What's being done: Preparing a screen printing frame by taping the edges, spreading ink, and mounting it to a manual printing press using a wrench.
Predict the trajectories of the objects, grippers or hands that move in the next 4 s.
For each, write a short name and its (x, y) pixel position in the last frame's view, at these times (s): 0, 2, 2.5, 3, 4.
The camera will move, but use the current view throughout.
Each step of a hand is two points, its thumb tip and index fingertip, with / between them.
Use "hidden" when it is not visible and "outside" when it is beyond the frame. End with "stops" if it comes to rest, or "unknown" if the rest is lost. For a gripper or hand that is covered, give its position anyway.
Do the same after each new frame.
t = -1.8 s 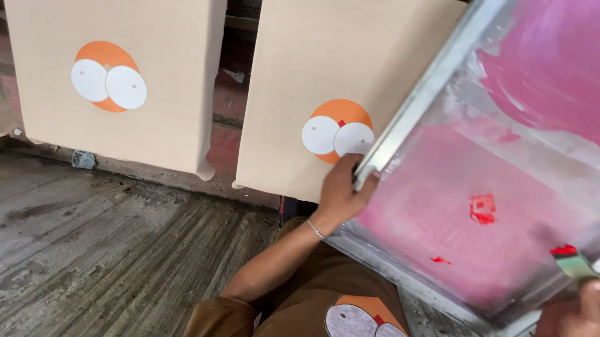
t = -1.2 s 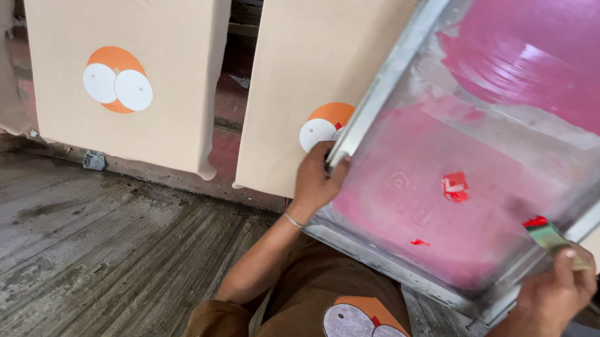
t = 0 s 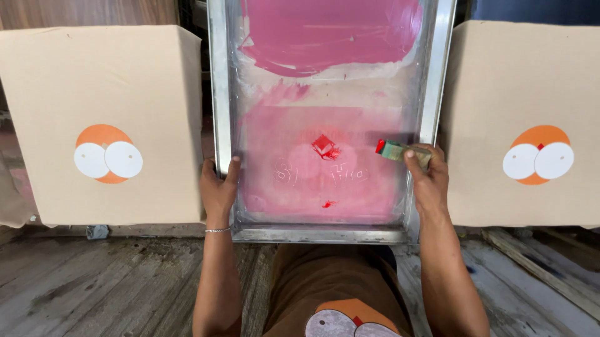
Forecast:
small green squeegee with red ink: (401, 153) (413, 132) stops
left hand: (235, 157)/(226, 169) (344, 279)/(329, 281) (358, 276)/(347, 278) (363, 267)/(354, 265) (277, 144)/(275, 136)
right hand: (408, 150)/(411, 150) outside unknown

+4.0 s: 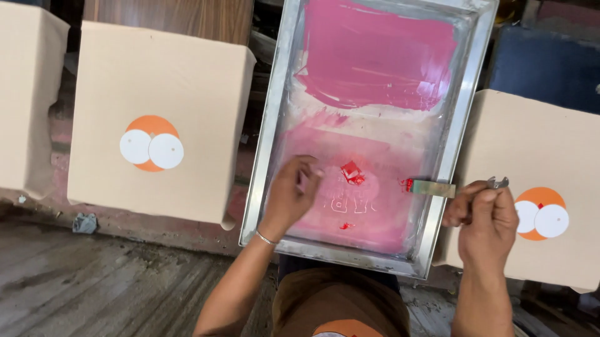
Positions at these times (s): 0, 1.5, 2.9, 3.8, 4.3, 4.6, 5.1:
small silver wrench: (497, 185) outside outside hidden hidden (504, 85) (476, 116)
left hand: (321, 175)/(318, 167) (278, 129)/(270, 127) (277, 128)/(270, 125) (280, 128)/(273, 130) (278, 130)/(272, 130) (277, 125)/(269, 131) (280, 123)/(273, 127)
right hand: (484, 189)/(466, 194) outside outside outside unknown

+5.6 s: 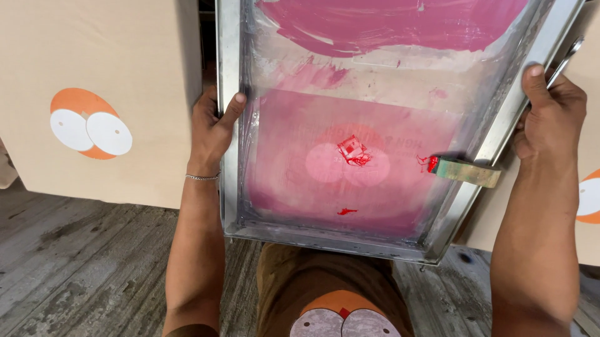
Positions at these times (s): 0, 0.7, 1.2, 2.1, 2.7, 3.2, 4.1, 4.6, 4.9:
aluminium screen printing frame with pink mesh: (367, 84) (367, 83) (366, 83) (365, 73) (371, 77) (367, 67) stops
small silver wrench: (560, 67) (562, 69) (565, 68) (555, 70) outside outside outside outside outside
left hand: (242, 94)/(229, 110) (241, 93)/(229, 110) (240, 92)/(228, 112) (243, 93)/(241, 90) (248, 55)/(214, 41) outside outside outside outside
right hand: (532, 57)/(529, 86) (531, 60)/(527, 81) (530, 60)/(526, 80) (527, 64)/(516, 71) outside outside outside outside outside

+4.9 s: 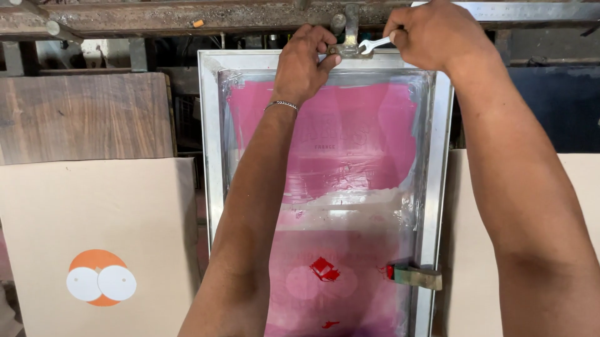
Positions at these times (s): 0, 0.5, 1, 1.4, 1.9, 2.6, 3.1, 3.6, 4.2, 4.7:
small silver wrench: (383, 42) (390, 45) (387, 54) (367, 65) (355, 53) (348, 45) (325, 63) (356, 53) (334, 62) (435, 8)
left hand: (337, 59)/(332, 46) (337, 60)/(333, 45) (336, 57)/(333, 45) (335, 58)/(331, 44) (318, 59)/(333, 41) (321, 55)/(331, 44) (313, 49)/(330, 40) stops
right hand: (397, 31)/(392, 35) (402, 42)/(395, 42) (394, 56)/(388, 54) (371, 75)/(369, 72) (361, 64)/(357, 61) (357, 36)/(351, 39) (319, 73)/(326, 68) (367, 58)/(360, 55) (336, 72)/(337, 66) (441, 16)/(437, 13)

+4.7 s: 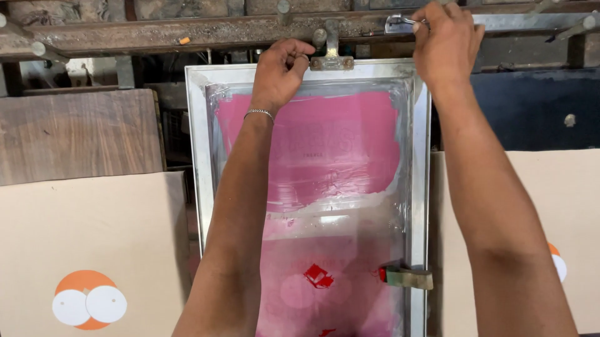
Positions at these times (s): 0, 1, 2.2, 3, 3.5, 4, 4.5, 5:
aluminium screen printing frame with pink mesh: (314, 213) (315, 219) (296, 222) (296, 211) (294, 194) (305, 201) (297, 212) (297, 213)
small green squeegee with red ink: (407, 277) (403, 302) outside (385, 313) (374, 285) (304, 333) (270, 311) (277, 317)
left hand: (301, 60)/(314, 54) outside/(194, 317) outside/(178, 331) (195, 311)/(196, 307) (207, 290)/(199, 288) (213, 287)/(205, 285) stops
right hand: (416, 28)/(411, 25) (415, 273)/(434, 268) (427, 318)/(418, 331) (408, 274)/(400, 264) (397, 251)/(391, 248) (330, 283)/(335, 269) (312, 266)/(301, 267) (322, 271)/(310, 273)

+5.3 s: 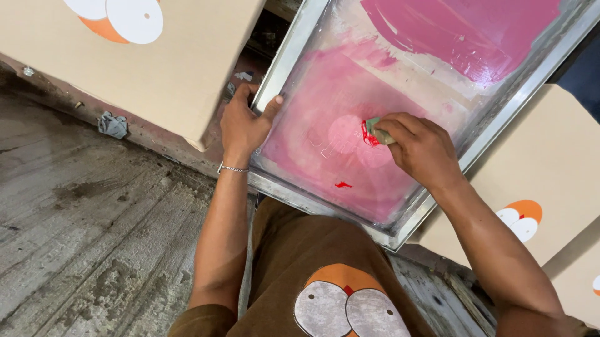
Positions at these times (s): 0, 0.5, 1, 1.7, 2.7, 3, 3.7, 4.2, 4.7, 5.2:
aluminium screen printing frame with pink mesh: (398, 77) (400, 77) (404, 77) (394, 78) (337, 85) (335, 84) (339, 97) (328, 97) (334, 95) (343, 88)
small green squeegee with red ink: (379, 130) (379, 140) (382, 141) (439, 163) (386, 195) (385, 189) (396, 191) (384, 190) (384, 191) (382, 181)
left hand: (282, 100)/(264, 95) (281, 99)/(263, 95) (281, 99)/(263, 94) (271, 89)/(253, 97) (172, 128)/(156, 160) (182, 123)/(164, 155) (185, 126)/(171, 155) (180, 123)/(170, 137) (196, 108)/(185, 114) (214, 107)/(195, 104)
right hand: (387, 133)/(380, 128) (388, 140)/(379, 136) (389, 143)/(383, 138) (446, 166)/(446, 159) (398, 205)/(388, 191) (394, 196)/(385, 186) (407, 197)/(396, 189) (391, 192)/(388, 193) (390, 193)/(387, 198) (388, 184)/(384, 188)

